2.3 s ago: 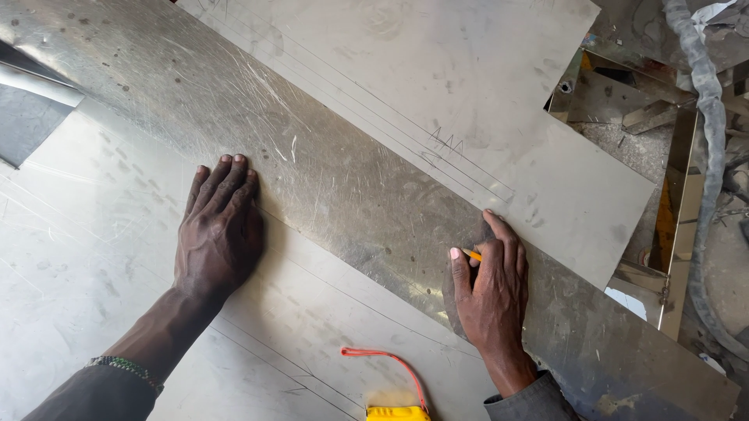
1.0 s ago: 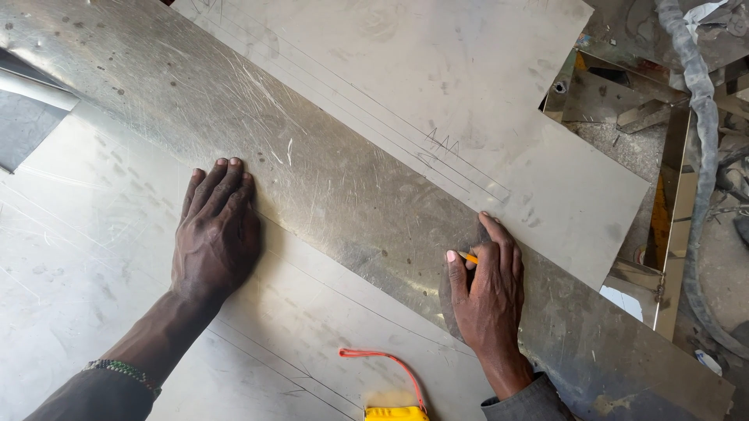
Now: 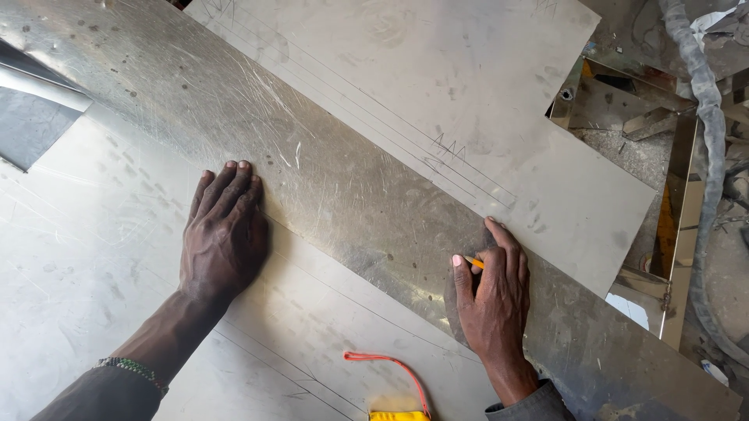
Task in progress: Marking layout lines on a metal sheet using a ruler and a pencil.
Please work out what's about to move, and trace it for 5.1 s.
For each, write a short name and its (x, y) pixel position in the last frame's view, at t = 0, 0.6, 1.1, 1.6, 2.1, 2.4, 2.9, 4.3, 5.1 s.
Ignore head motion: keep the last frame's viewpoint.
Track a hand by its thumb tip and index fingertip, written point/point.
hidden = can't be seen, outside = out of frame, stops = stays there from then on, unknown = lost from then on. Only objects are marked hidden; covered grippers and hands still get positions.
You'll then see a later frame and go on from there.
long wide metal strip ruler: (352, 205) (353, 204) (351, 205) (345, 208) (336, 208) (329, 206) (306, 202) (331, 201) (345, 203)
short yellow-orange pencil: (474, 262) (462, 217) (452, 182) hidden hidden hidden hidden hidden hidden
left hand: (255, 208)/(259, 177) (258, 207)/(260, 176) (274, 208)/(258, 178) (282, 210)/(258, 178) (280, 211)/(261, 175) (275, 215)/(260, 175) (259, 208)/(242, 170) (264, 205)/(244, 174) (298, 229)/(258, 180)
right hand: (461, 259)/(475, 268) (509, 237)/(487, 231) (444, 184)/(437, 182) (432, 182)/(433, 188) (385, 151)/(396, 164) (285, 74)/(297, 93) (207, 9)/(216, 34) (444, 195)/(457, 210) (503, 233)/(509, 245)

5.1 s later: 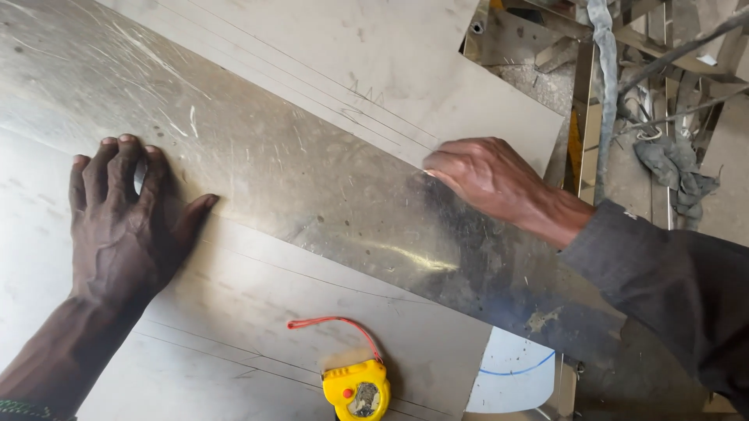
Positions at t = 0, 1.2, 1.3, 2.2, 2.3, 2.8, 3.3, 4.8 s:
short yellow-orange pencil: hidden (432, 162) (428, 161) hidden hidden hidden hidden (501, 239)
left hand: (212, 197)/(150, 147) (390, 263)/(402, 217) (387, 263)/(401, 218) (388, 262)/(400, 219) (389, 263)/(400, 218) (389, 263)/(400, 218) (387, 266)/(396, 219) (183, 159)/(115, 113)
right hand: (431, 169)/(439, 181) (428, 168)/(425, 165) (423, 168)/(425, 169) (533, 229)/(521, 217) (537, 233)/(524, 218) (527, 217)/(503, 210) (462, 193)/(456, 191) (477, 246)/(499, 238)

